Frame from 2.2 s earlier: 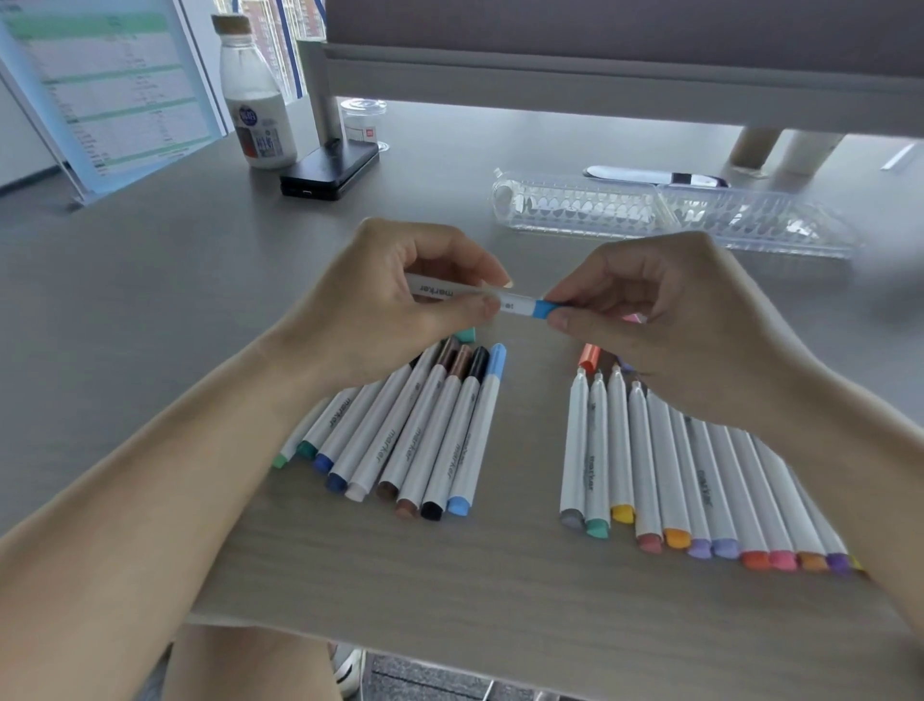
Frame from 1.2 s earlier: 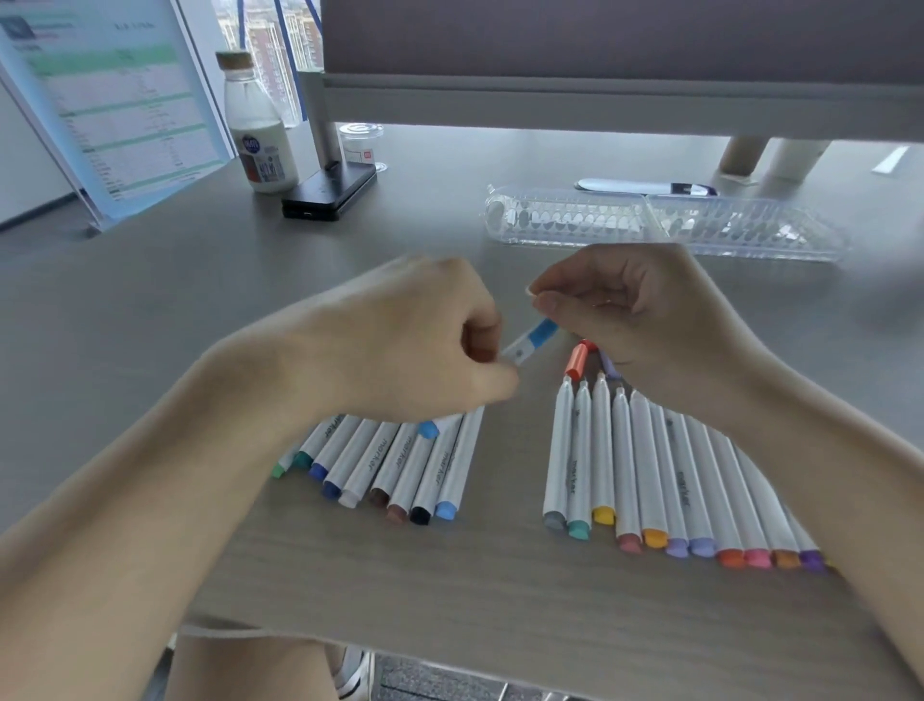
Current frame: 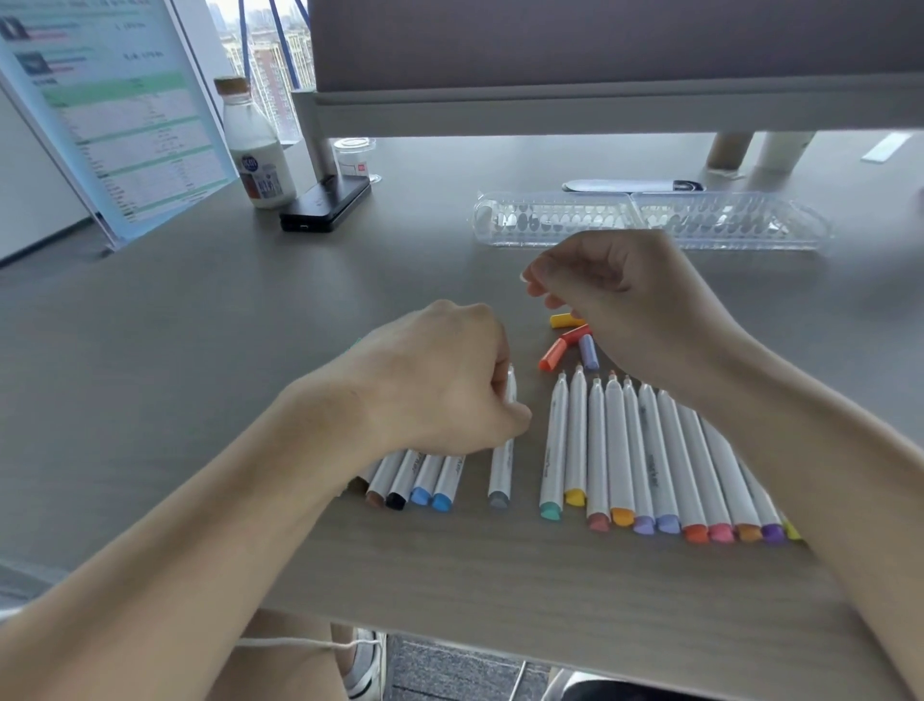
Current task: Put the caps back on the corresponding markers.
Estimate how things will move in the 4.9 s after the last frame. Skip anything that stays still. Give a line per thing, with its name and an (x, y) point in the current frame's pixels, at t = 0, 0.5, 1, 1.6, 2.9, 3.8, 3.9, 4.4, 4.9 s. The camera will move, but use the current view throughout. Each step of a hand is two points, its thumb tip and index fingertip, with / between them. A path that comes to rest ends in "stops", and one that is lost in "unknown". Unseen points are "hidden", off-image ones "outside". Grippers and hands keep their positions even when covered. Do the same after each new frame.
white marker with gray end: (504, 438) (423, 328) (363, 272) (387, 267) (430, 317) (495, 428) (492, 430) (478, 437) (478, 437)
gray marker cap: hidden (451, 319) (451, 319) (480, 320) (491, 322) (517, 345) (510, 349) (492, 370) (492, 370)
white marker with mint green end: (556, 447) (556, 447) (556, 447) (556, 447) (556, 447) (556, 447) (556, 447) (556, 447) (532, 440)
mint green marker cap: (436, 346) (436, 346) (436, 346) (436, 346) (436, 346) (436, 346) (436, 346) (438, 346) (448, 326)
left hand: (524, 397)/(475, 409) (446, 292)/(419, 341) (364, 246)/(354, 276) (382, 261)/(393, 284) (438, 329)/(446, 325) (388, 251)/(411, 302) (394, 260)/(414, 307) (431, 327)/(420, 332) (455, 307)/(446, 314)
right hand: (539, 262)/(526, 281) (561, 240)/(538, 276) (502, 295)/(469, 309) (480, 336)/(467, 327) (493, 332)/(481, 326) (489, 360)/(491, 338) (478, 357)/(496, 344) (519, 369)/(579, 395) (492, 397)/(565, 409)

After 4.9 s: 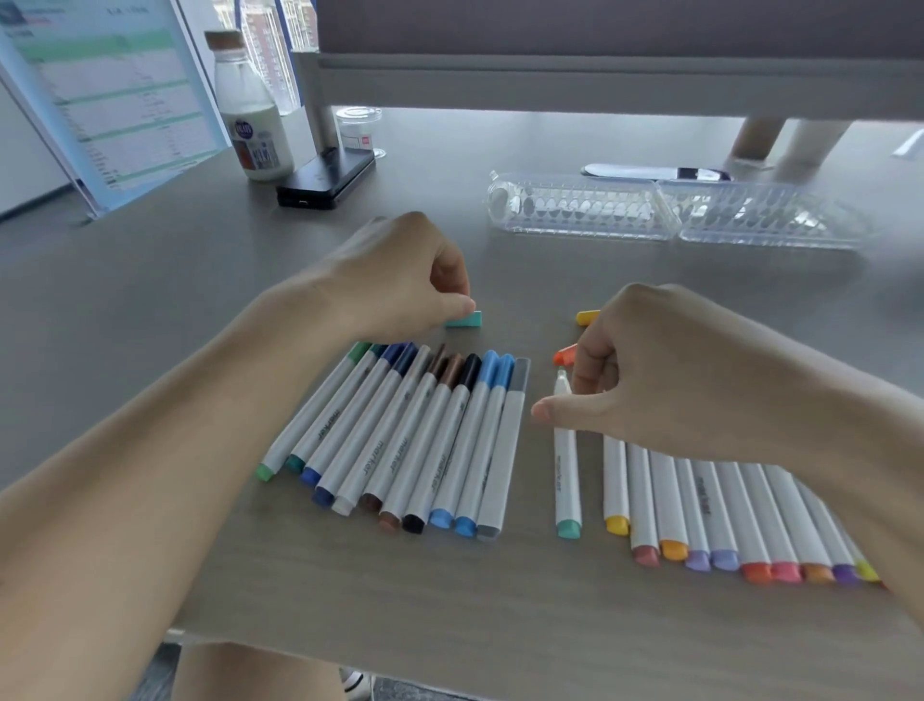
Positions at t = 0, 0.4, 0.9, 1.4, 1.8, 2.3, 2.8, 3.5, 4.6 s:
white marker with mint green end: (566, 455) (569, 456) (587, 315) (599, 320) (596, 324) (603, 321) (587, 353) (526, 478) (528, 448)
mint green marker cap: (465, 319) (481, 313) (487, 223) (508, 248) (526, 259) (538, 257) (555, 262) (534, 398) (538, 372)
left hand: (474, 299)/(463, 306) (485, 317)/(474, 315) (482, 233)/(494, 229) (505, 261)/(519, 254) (496, 247)/(519, 251) (517, 244)/(523, 247) (529, 249)/(545, 244) (519, 266)/(529, 277) (524, 298)/(520, 297)
right hand: (524, 406)/(602, 421) (523, 400)/(596, 417) (580, 318)/(575, 328) (584, 320)/(580, 331) (575, 302)/(562, 334) (571, 293)/(552, 335) (537, 292)/(535, 324) (511, 367)/(518, 341) (553, 344)/(552, 313)

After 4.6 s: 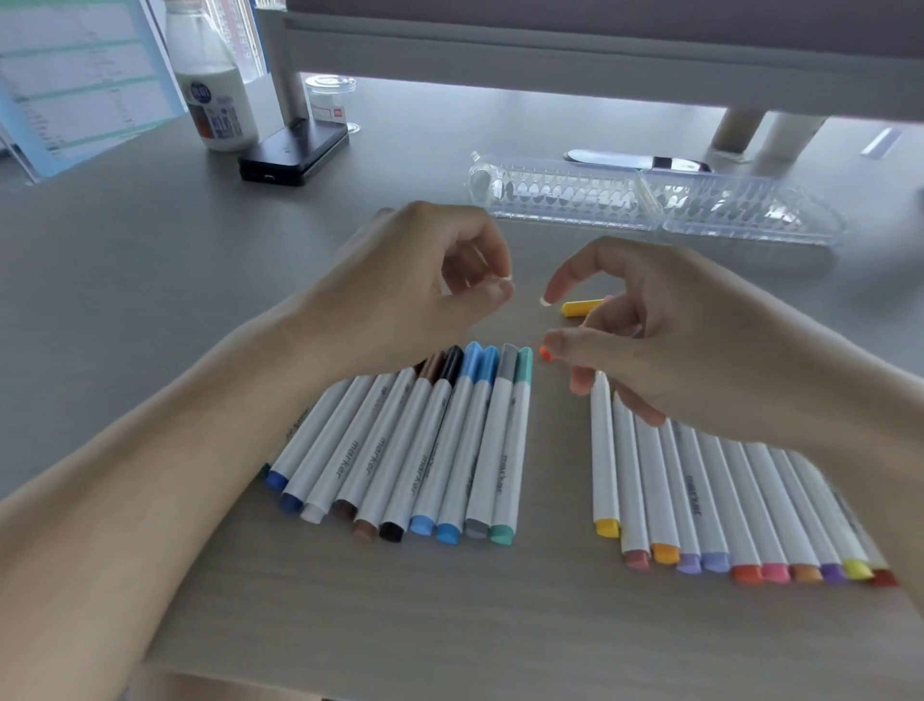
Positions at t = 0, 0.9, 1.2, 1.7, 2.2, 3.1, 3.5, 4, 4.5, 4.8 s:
white marker with golden yellow end: (603, 449) (615, 449) (606, 449) (592, 425) (602, 271) (588, 235) (630, 260) (621, 279) (631, 280) (660, 278)
golden yellow marker cap: (582, 308) (582, 308) (582, 308) (582, 308) (582, 308) (682, 260) (708, 262) (674, 284) (677, 284) (691, 264)
left hand: (512, 286)/(507, 285) (643, 391)/(569, 389) (625, 391)/(564, 398) (640, 364)/(571, 395) (576, 237)/(592, 268) (596, 217)/(586, 238) (636, 270)/(618, 274) (636, 300)/(632, 291) (659, 288)/(639, 292) (667, 276)/(664, 290)
right hand: (544, 336)/(543, 302) (751, 261)/(727, 287) (748, 261)/(731, 299) (726, 284)/(718, 311) (658, 288)/(656, 292) (693, 256)/(666, 233) (734, 243)/(727, 257) (700, 270)/(693, 281) (709, 277)/(695, 283) (716, 249)/(710, 251)

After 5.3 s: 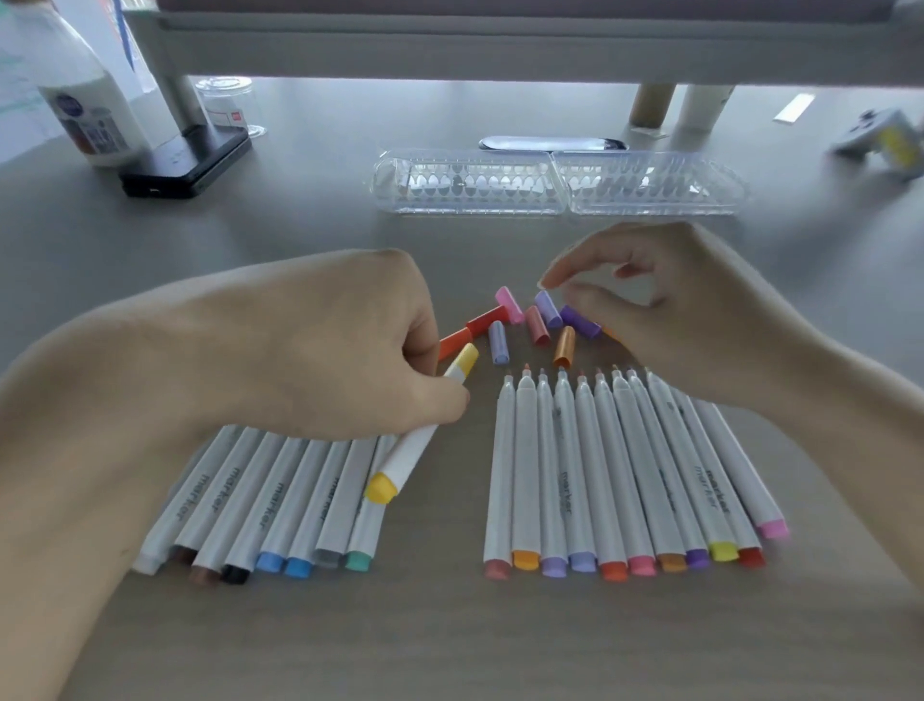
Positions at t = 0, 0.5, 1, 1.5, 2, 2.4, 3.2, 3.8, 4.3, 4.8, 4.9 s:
white marker with golden yellow end: (451, 372) (425, 464) (403, 460) stops
golden yellow marker cap: (504, 316) (459, 373) hidden hidden hidden (438, 370) stops
white marker with dusty rose end: (501, 476) (501, 476) (501, 476) (477, 470) (458, 447) (458, 293) (443, 269) (445, 266) (447, 279) (457, 363) (447, 399)
dusty rose marker cap: (536, 325) (534, 324) (536, 303) (534, 271) (536, 299) (544, 264) (532, 270) (531, 267) (531, 279) (525, 288) (512, 325)
right hand: (571, 284)/(541, 286) (535, 321)/(523, 307) (529, 302)/(531, 290) (533, 271)/(520, 249) (529, 298)/(533, 303) (563, 264)/(544, 271) (553, 276)/(534, 270) (553, 275)/(541, 268) (548, 288)/(535, 281) (548, 268)/(523, 261) (552, 254)/(528, 260)

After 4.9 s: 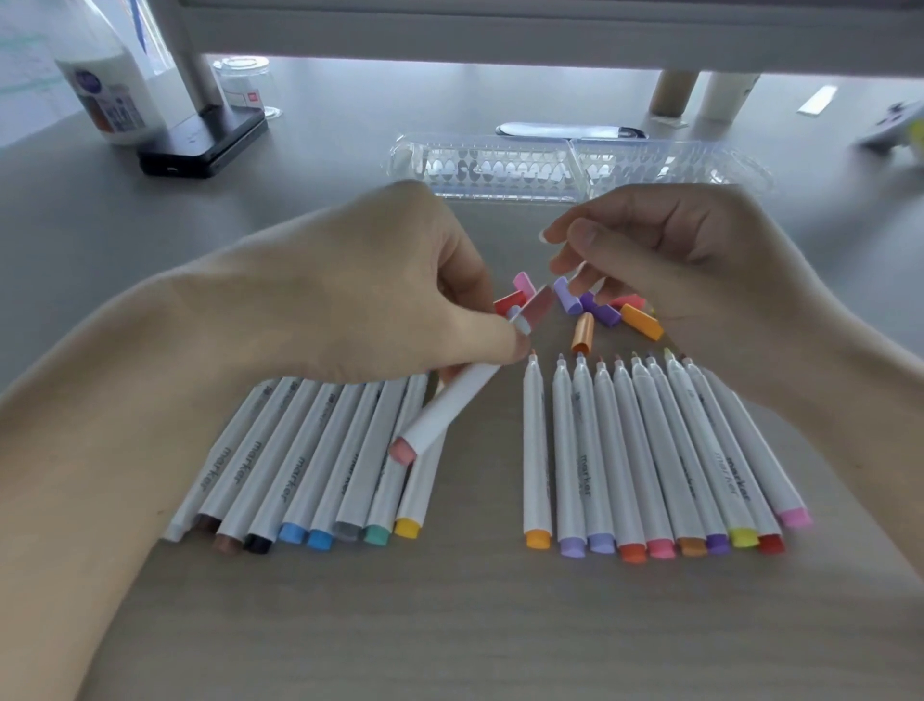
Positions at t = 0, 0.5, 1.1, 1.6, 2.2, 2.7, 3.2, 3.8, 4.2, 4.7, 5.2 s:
white marker with dusty rose end: (472, 376) (453, 450) (448, 444) stops
dusty rose marker cap: (539, 304) hidden hidden hidden hidden hidden (461, 356) (461, 356) (461, 356) (461, 356) hidden
white marker with orange end: (536, 449) (536, 449) (536, 449) (513, 445) (484, 445) (495, 410) (519, 326) (498, 285) (491, 279) (493, 280) (485, 398)
orange marker cap: (641, 321) (641, 321) (641, 321) (641, 321) (637, 319) (640, 301) (610, 264) (600, 235) (578, 248) (571, 251) (533, 313)
left hand: (556, 354)/(484, 380) (498, 379)/(444, 392) (573, 352)/(511, 366) (532, 367)/(487, 374) (548, 384)/(474, 388) (548, 340)/(482, 374) (514, 272)/(515, 316) (526, 268)/(530, 293) (530, 259)/(538, 286) (531, 263)/(540, 283) (546, 341)/(487, 370)
right hand: (577, 236)/(552, 242) (572, 238)/(549, 250) (625, 202)/(599, 216) (625, 256)/(625, 274) (621, 318)/(644, 318) (624, 287)/(643, 303) (600, 250)/(609, 243) (614, 221)/(611, 219) (600, 241)/(590, 238) (595, 250)/(585, 247) (603, 221)/(581, 230)

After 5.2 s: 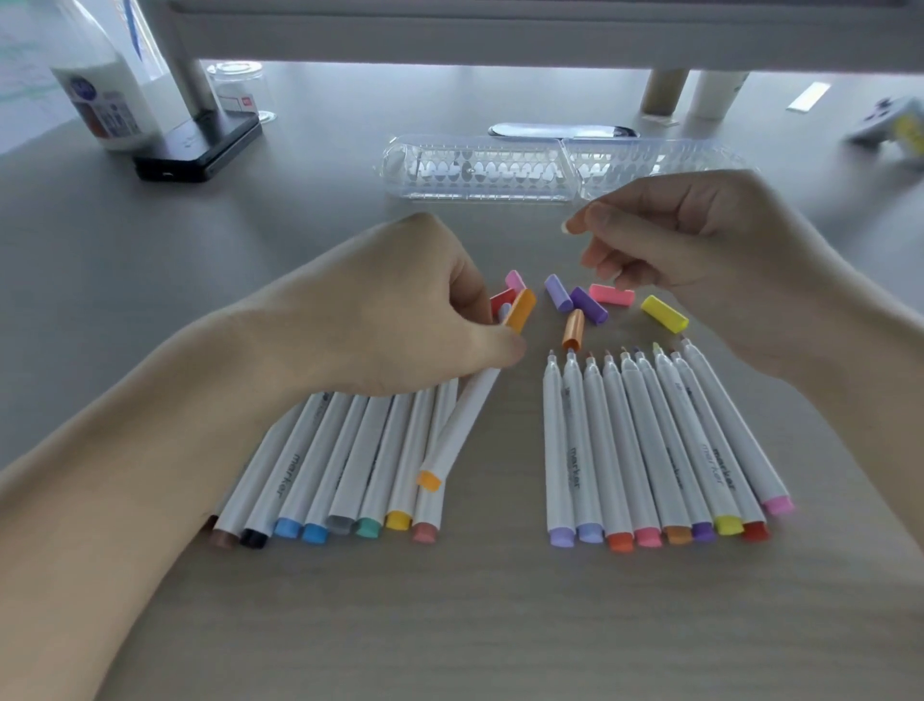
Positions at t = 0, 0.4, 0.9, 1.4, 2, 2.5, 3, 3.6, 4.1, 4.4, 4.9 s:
white marker with orange end: (475, 393) (476, 441) (463, 438) (464, 450) stops
orange marker cap: (521, 309) (488, 350) (476, 346) hidden hidden hidden hidden hidden (476, 353) stops
white marker with lavender end: (556, 448) (556, 448) (556, 448) (556, 448) (542, 449) (530, 446) (525, 453) (512, 382) (480, 286) (485, 292) (496, 264)
lavender marker cap: (557, 293) (557, 293) (557, 293) (557, 293) (557, 293) (557, 293) (557, 293) (557, 293) (557, 293) (560, 297) (580, 241)
left hand: (536, 337)/(478, 367) (513, 371)/(451, 388) (518, 371)/(452, 386) (582, 380)/(572, 374) (564, 400)/(561, 408) (557, 395)/(541, 394) (561, 385)/(485, 386) (565, 296)/(511, 351) (485, 212)/(490, 274) (489, 220)/(487, 278) (500, 250)/(509, 276)
right hand: (591, 220)/(570, 229) (609, 230)/(603, 248) (622, 276)/(625, 285) (669, 250)/(619, 278) (645, 252)/(609, 280) (638, 253)/(606, 279) (640, 251)/(604, 276) (636, 251)/(602, 273) (542, 281)/(549, 264) (537, 282)/(541, 273) (596, 241)/(590, 250)

